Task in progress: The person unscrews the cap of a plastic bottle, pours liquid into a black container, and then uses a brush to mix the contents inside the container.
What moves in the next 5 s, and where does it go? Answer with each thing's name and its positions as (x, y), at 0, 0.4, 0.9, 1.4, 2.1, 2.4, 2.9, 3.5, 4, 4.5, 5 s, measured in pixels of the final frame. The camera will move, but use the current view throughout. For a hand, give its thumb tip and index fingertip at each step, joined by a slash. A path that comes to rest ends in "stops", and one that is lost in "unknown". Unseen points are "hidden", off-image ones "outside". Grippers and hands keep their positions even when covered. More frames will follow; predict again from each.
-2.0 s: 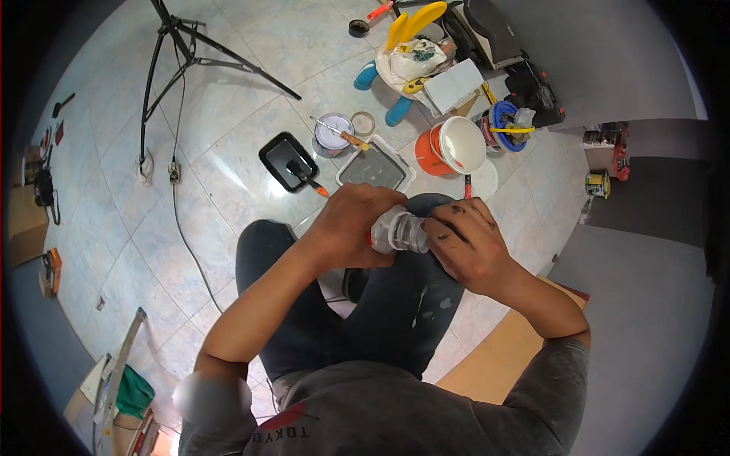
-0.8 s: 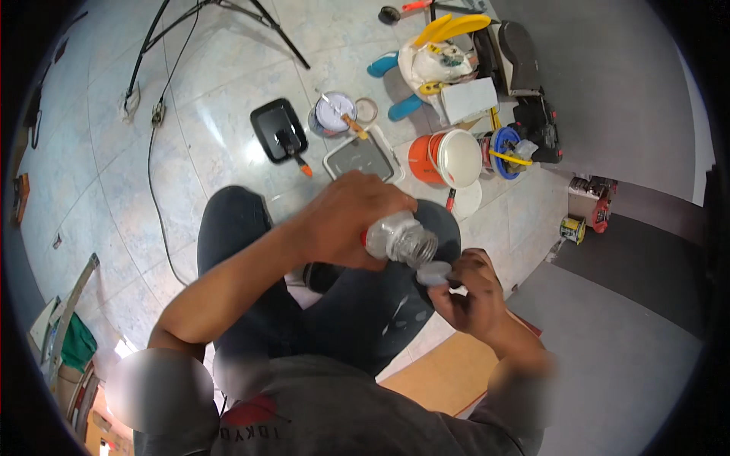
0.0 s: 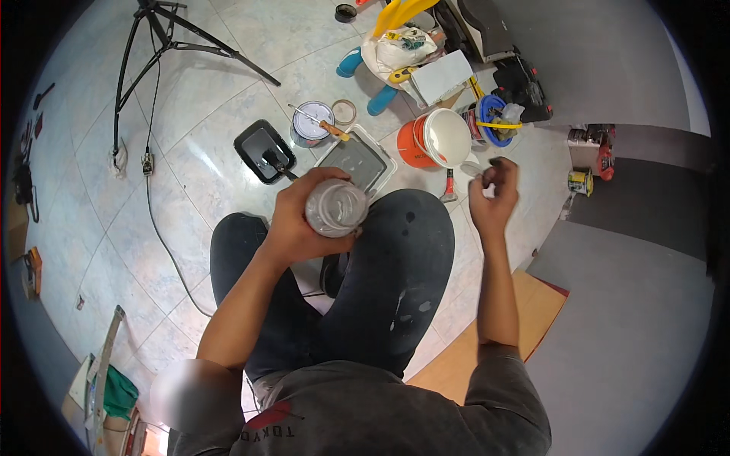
clear plastic bottle with red label: (336, 207) (239, 191) (223, 174) (229, 167) (233, 166) (234, 166) (236, 165) (235, 164) (236, 161) (241, 163) (247, 163)
translucent inner bottle cap: (488, 179) (454, 191) (425, 201) (404, 208) stops
left hand: (352, 234)/(345, 179) (271, 200)/(239, 162) (246, 186)/(218, 159) (236, 179)/(223, 153) (234, 182)/(224, 151) (234, 182)/(225, 151) (235, 181)/(227, 150) (234, 181)/(227, 150) (241, 172)/(230, 145) (245, 176)/(235, 147) (248, 174)/(243, 147)
right hand: (475, 178)/(490, 163) (410, 217)/(417, 209) (408, 225)/(415, 219) (406, 224)/(413, 217) (407, 227)/(411, 221) stops

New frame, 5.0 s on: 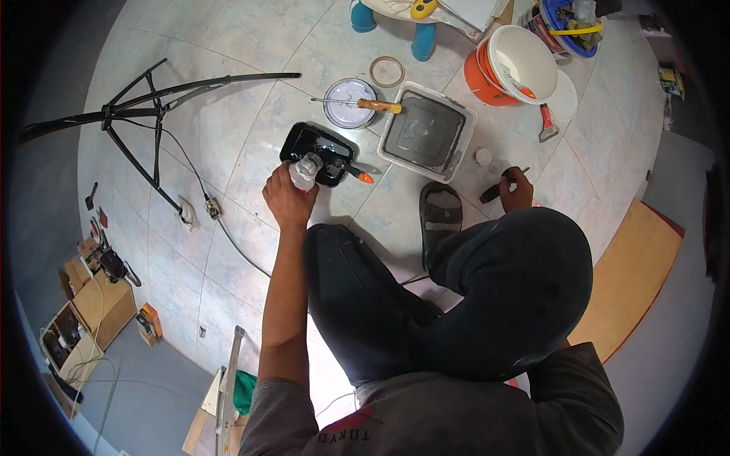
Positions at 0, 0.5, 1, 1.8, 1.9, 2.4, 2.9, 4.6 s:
clear plastic bottle with red label: (303, 173) (307, 173) (308, 172) (278, 190) (272, 192) (275, 199) stops
paintbrush with orange-tipped handle: (348, 168) (348, 168) (348, 168) (348, 168) (348, 168) (344, 165) (340, 158) (317, 158)
left hand: (310, 184)/(290, 161) (309, 186)/(291, 162) (309, 186)/(291, 162) (301, 187)/(268, 172) (294, 188)/(261, 177) (303, 198)/(258, 192) (324, 214)/(269, 212) (329, 224)/(272, 209)
right hand: (502, 177)/(505, 173) (503, 178)/(505, 173) (503, 177)/(505, 173) (505, 158)/(514, 141) (476, 166)/(480, 146) (372, 184)/(361, 169) (354, 158)/(361, 156) (338, 160)/(330, 159)

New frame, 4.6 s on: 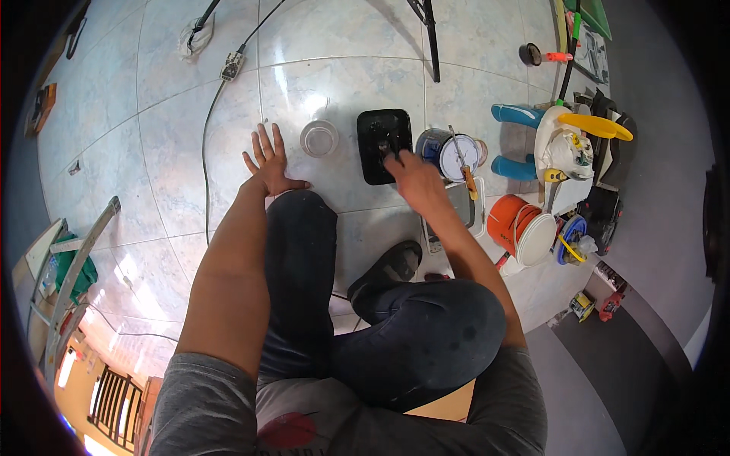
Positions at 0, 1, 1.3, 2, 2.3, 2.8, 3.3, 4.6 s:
clear plastic bottle with red label: (319, 138) (319, 138) (319, 138) (319, 138) (315, 135) (300, 153) (423, 267) (475, 265)
translucent inner bottle cap: (459, 268) (459, 268) (459, 268) (459, 268) (459, 268) (459, 268) (452, 262) (493, 280)
paintbrush with orange-tipped handle: (397, 156) (407, 164) (398, 173) (400, 185) stops
left hand: (307, 190)/(272, 125) (305, 190)/(271, 124) (305, 189)/(271, 124) (303, 177)/(264, 121) (313, 151)/(295, 104) (296, 159)/(278, 125) (404, 277)/(422, 239) (462, 271)/(483, 255)
right hand: (396, 169)/(391, 160) (411, 177)/(414, 174) (399, 195)/(400, 185) (415, 244)/(427, 221) (447, 276)/(468, 263) (432, 273)/(442, 279) (437, 259)/(451, 253) (483, 282)/(497, 275)

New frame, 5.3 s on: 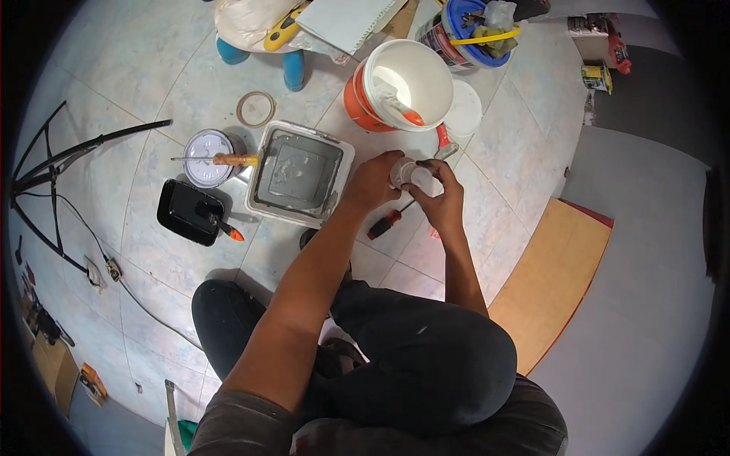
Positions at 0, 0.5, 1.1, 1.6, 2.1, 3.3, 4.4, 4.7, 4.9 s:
white screw cap: hidden hidden hidden hidden (363, 189) (428, 174) (429, 179) (418, 176) (413, 177)
left hand: (399, 191)/(403, 156) (400, 192)/(402, 156) (400, 192)/(401, 157) (398, 213)/(384, 167) (233, 301)/(224, 286) (330, 265)/(316, 230) (419, 194)/(411, 159) (421, 192)/(411, 157) (396, 231)/(390, 204)
right hand: (407, 187)/(425, 163) (430, 143)/(439, 141) (423, 148)/(432, 141) (448, 153)/(441, 153) (360, 209)/(368, 182) (417, 183)/(431, 172) (420, 190)/(435, 165) (412, 172)/(425, 135) (318, 193)/(314, 155)

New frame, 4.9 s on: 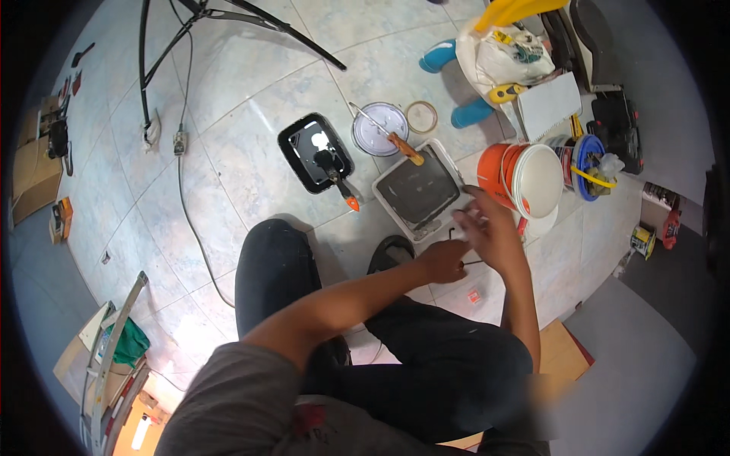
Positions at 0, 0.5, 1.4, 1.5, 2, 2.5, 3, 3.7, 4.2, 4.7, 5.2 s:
black rectangular container: (315, 153) (317, 154) (289, 110) (304, 87) hidden hidden hidden hidden hidden hidden hidden
paintbrush with orange-tipped handle: (340, 184) (345, 185) (337, 193) (373, 193) hidden hidden hidden hidden hidden hidden hidden
left hand: (462, 277)/(468, 255) (273, 148)/(282, 147) (243, 121)/(279, 90) (243, 100)/(307, 64) unknown
right hand: (455, 217)/(464, 189) (346, 166)/(355, 162) (377, 128)/(359, 124) (428, 118)/(396, 105) unknown

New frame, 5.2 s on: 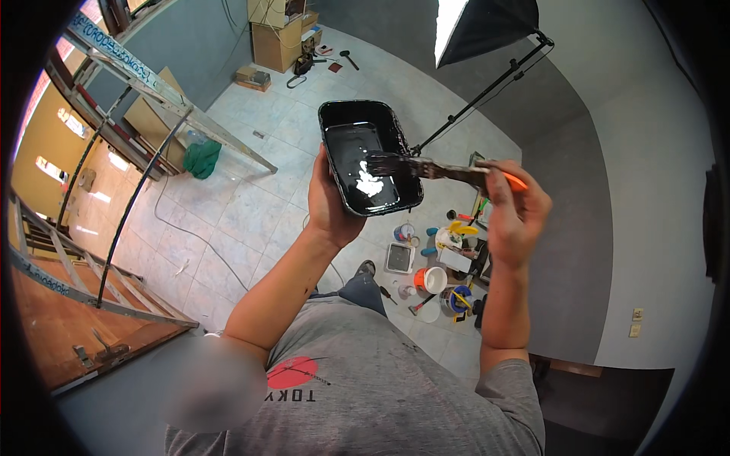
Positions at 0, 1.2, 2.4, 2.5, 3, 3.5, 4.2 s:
black rectangular container: (370, 157) (356, 159) (356, 149) (356, 149) (354, 151) (364, 176) (358, 178)
paintbrush with orange-tipped handle: (448, 172) (450, 209) (451, 208) (453, 206) (440, 164) (417, 146) (367, 168)
left hand: (328, 148)/(362, 135) (313, 149)/(349, 138) (310, 141)/(349, 128) (310, 141)/(348, 128) (309, 144)/(347, 130) (319, 162)/(360, 150) (314, 165)/(355, 154)
right hand: (486, 177)/(483, 168) (471, 221)/(480, 206) (475, 236)/(479, 209) (479, 234)/(484, 208) (481, 165)/(476, 157) (423, 141)/(426, 137) (382, 174)/(382, 163)

